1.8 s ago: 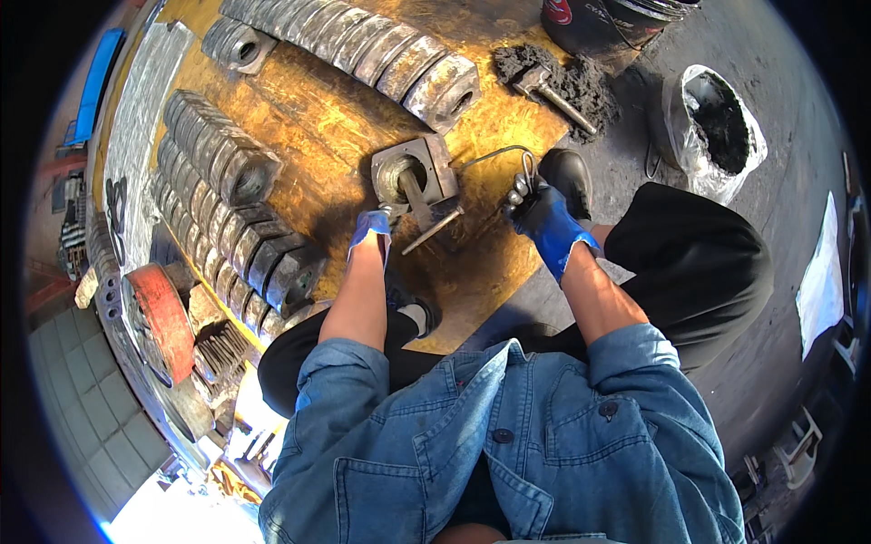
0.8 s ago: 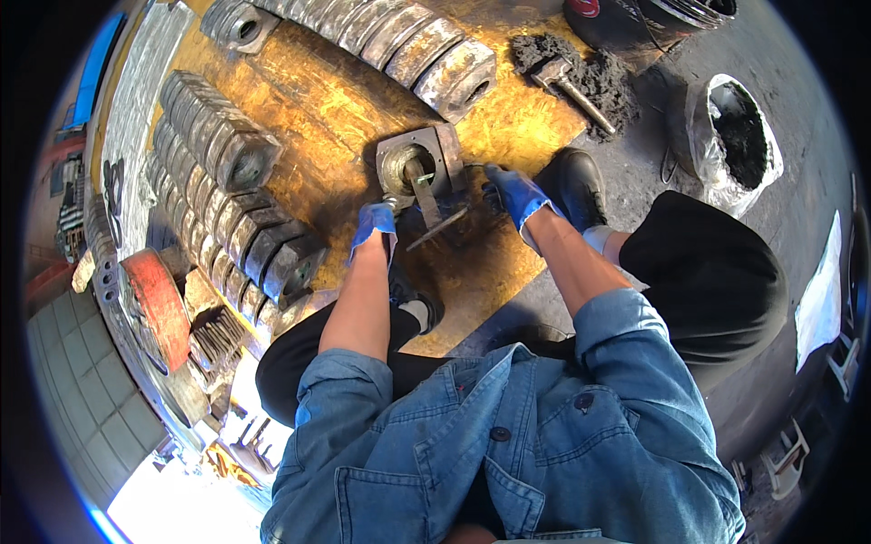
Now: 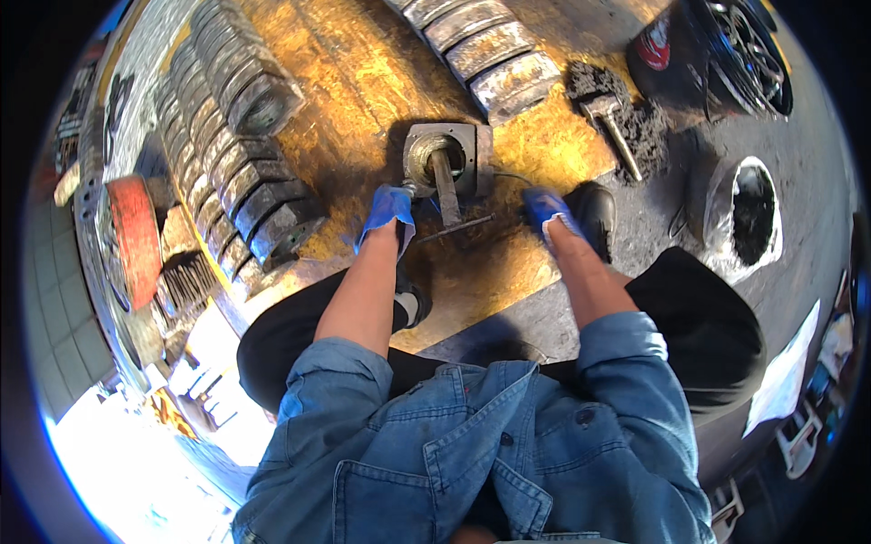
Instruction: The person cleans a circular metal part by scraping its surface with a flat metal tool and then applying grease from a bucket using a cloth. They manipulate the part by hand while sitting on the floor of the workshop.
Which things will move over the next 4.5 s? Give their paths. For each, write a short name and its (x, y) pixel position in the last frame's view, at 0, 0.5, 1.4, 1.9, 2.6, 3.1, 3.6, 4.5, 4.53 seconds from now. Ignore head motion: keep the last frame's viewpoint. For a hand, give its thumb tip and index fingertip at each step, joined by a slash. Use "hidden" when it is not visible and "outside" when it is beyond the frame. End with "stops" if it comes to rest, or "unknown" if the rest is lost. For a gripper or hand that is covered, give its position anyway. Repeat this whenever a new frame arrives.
bent metal rod tool: (510, 174) (507, 176) (518, 174) (529, 155) (512, 154) (519, 155) (525, 150) (507, 150) (512, 148)
left hand: (407, 188)/(400, 195) (416, 186)/(410, 195) (404, 189)/(403, 195) (404, 188)/(404, 190) (404, 189)/(411, 194) (408, 188)/(415, 196) (418, 207)/(414, 201) (420, 196)/(420, 197) (422, 196)/(421, 196)
right hand: (523, 198)/(525, 200) (518, 199)/(519, 200) (540, 207)/(538, 205) (547, 196)/(548, 202) (517, 193)/(522, 192) (531, 193)/(534, 193) (535, 179)/(537, 182) (524, 171)/(522, 176) (530, 171)/(528, 176)

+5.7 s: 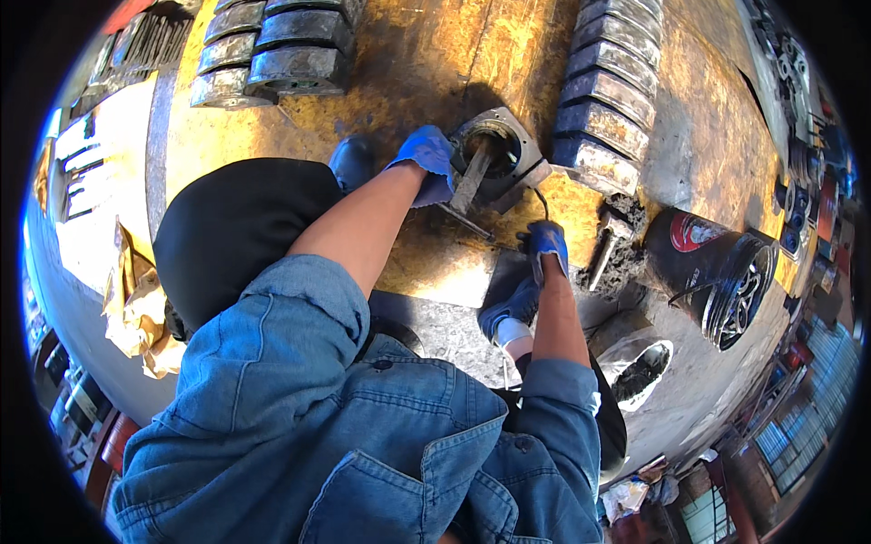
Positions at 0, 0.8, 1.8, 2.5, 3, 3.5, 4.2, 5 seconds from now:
bent metal rod tool: (540, 199) (552, 220) (619, 254) (599, 315) (635, 292) (625, 274) (616, 278) (616, 278)
T-handled flat metal scraper: (470, 181) (470, 181) (470, 181) (470, 181) (470, 181) (470, 181) (469, 168) (563, 248)
left hand: (445, 155)/(440, 153) (454, 145)/(446, 147) (450, 138)/(448, 147) (447, 135)/(443, 145) (450, 136)/(451, 146) (442, 139)/(437, 143) (452, 143)/(450, 153) (443, 159)/(437, 155)
right hand: (532, 227)/(528, 228) (551, 258)/(550, 262) (602, 281)/(596, 279) (595, 318)/(589, 319) (626, 315)/(621, 315) (615, 282)/(612, 289) (446, 216)/(445, 214) (545, 281)/(554, 261)

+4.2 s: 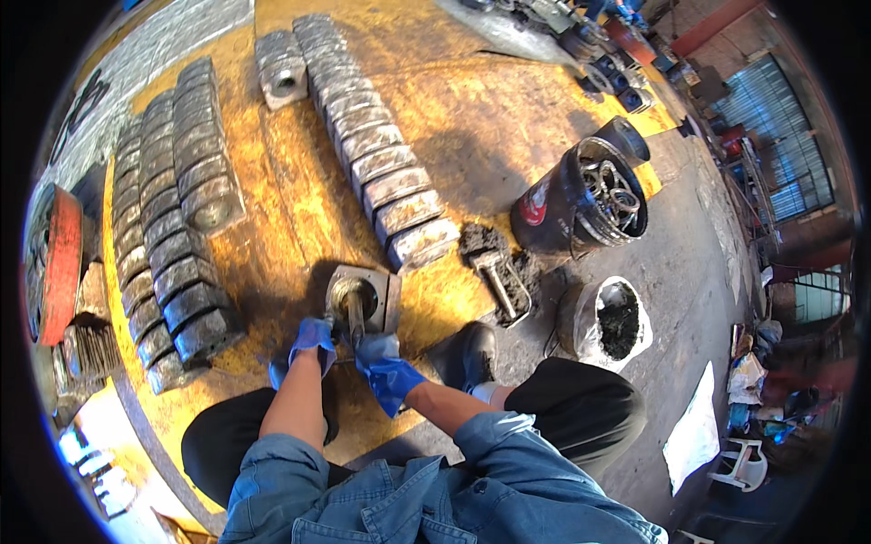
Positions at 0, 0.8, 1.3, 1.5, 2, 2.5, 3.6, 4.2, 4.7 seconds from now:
T-handled flat metal scraper: (357, 324) (433, 323) (419, 330) (403, 339) (391, 336) (407, 350) (398, 361) (399, 352) (404, 360)
small round metal disc: hidden hidden hidden hidden hidden (335, 288) (407, 226) (442, 190) (359, 166)
left hand: (334, 317)/(340, 324) (341, 331)/(335, 332) (330, 363)/(322, 362) (338, 356)/(334, 355) (351, 343)/(344, 338) (348, 300)/(335, 281) (428, 257)/(413, 197) (446, 219)/(447, 169) (378, 163)/(383, 152)
right hand: (370, 366)/(369, 365) (437, 347)/(433, 330) (424, 348)/(424, 334) (411, 363)/(408, 345) (403, 366)/(403, 370) (405, 381)/(406, 385) (406, 403)/(403, 398) (394, 385)/(401, 390) (413, 390)/(415, 392)

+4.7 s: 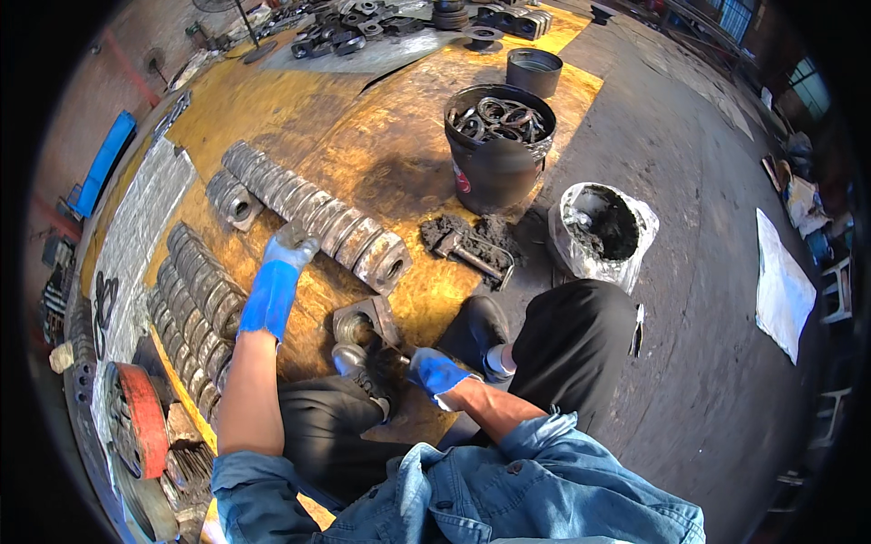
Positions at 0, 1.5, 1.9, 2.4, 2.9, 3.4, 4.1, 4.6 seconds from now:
T-handled flat metal scraper: (397, 355) (432, 338) (426, 345) (418, 348) (416, 342) (421, 335) (417, 333) (416, 325)
small round metal disc: (294, 235) (254, 260) (256, 263) (255, 261) (262, 255) (262, 254) (263, 258) (260, 262)
left hand: (302, 226)/(306, 217) (269, 257)/(268, 258) (273, 257)/(267, 256) (269, 262)/(265, 257) (277, 256)/(266, 253) (280, 258)/(269, 254) (284, 258)/(272, 254) (278, 263)/(270, 258)
right hand: (421, 377)/(423, 379) (448, 358)/(437, 349) (436, 360)/(428, 353) (438, 364)/(438, 365) (423, 358)/(422, 364) (421, 356)/(419, 350) (431, 349)/(420, 335) (421, 344)/(419, 340)

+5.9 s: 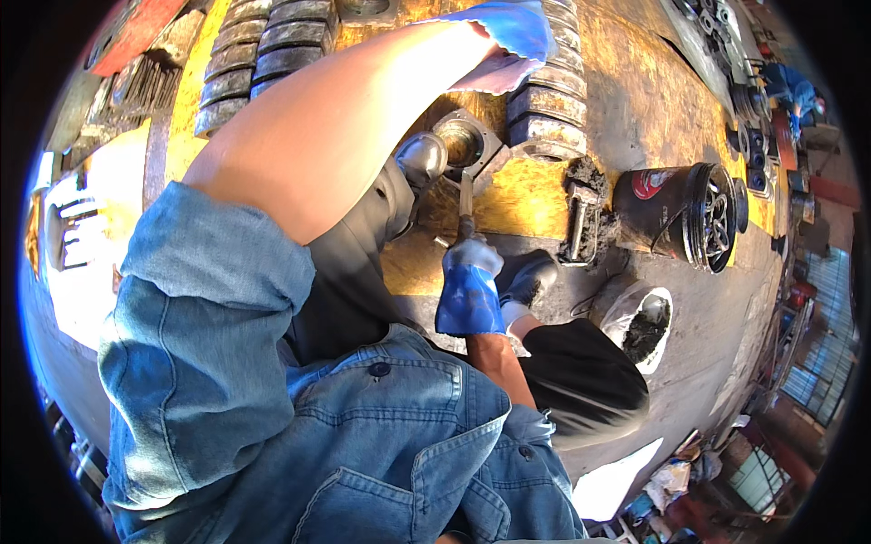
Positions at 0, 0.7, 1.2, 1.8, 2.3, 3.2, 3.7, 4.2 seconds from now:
T-handled flat metal scraper: (465, 211) (462, 196) (477, 177) (512, 171) (454, 188) (457, 213) (484, 188) (507, 159)
small round metal disc: hidden hidden hidden (525, 22) outside hidden hidden hidden
left hand: (536, 56)/(522, 32) (509, 43)/(490, 28) (515, 26)/(500, 10) (538, 40)/(523, 5) outside (426, 144)/(430, 145) (428, 159)/(429, 156) (436, 164)/(434, 157)
right hand: (463, 244)/(469, 243) (447, 231)/(453, 233) (463, 215)/(469, 212) (510, 195)/(514, 195) (449, 221)/(445, 228) (450, 243)/(460, 239) (479, 209)/(487, 207) (508, 170)/(503, 153)

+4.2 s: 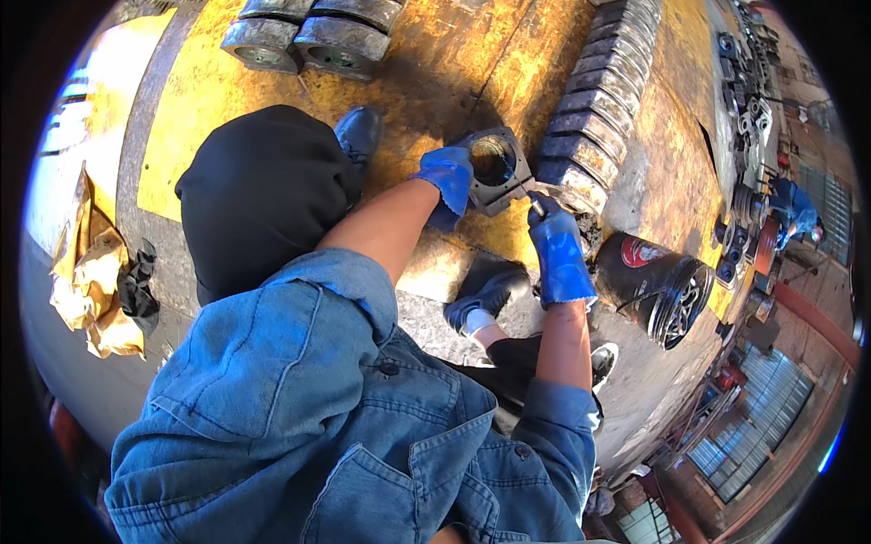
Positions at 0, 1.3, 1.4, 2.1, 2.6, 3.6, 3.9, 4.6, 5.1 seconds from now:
T-handled flat metal scraper: (538, 200) (511, 190) (513, 192) (514, 156) (504, 169) (518, 175) (513, 178) (503, 154) (514, 170)
right hand: (535, 211)/(535, 192) (538, 196)/(529, 200) (539, 200)/(527, 204) (520, 152)/(515, 159) (503, 174)/(500, 169) (521, 184)/(517, 186) (526, 183)/(513, 181) (504, 153)/(508, 157) (529, 169)/(514, 169)

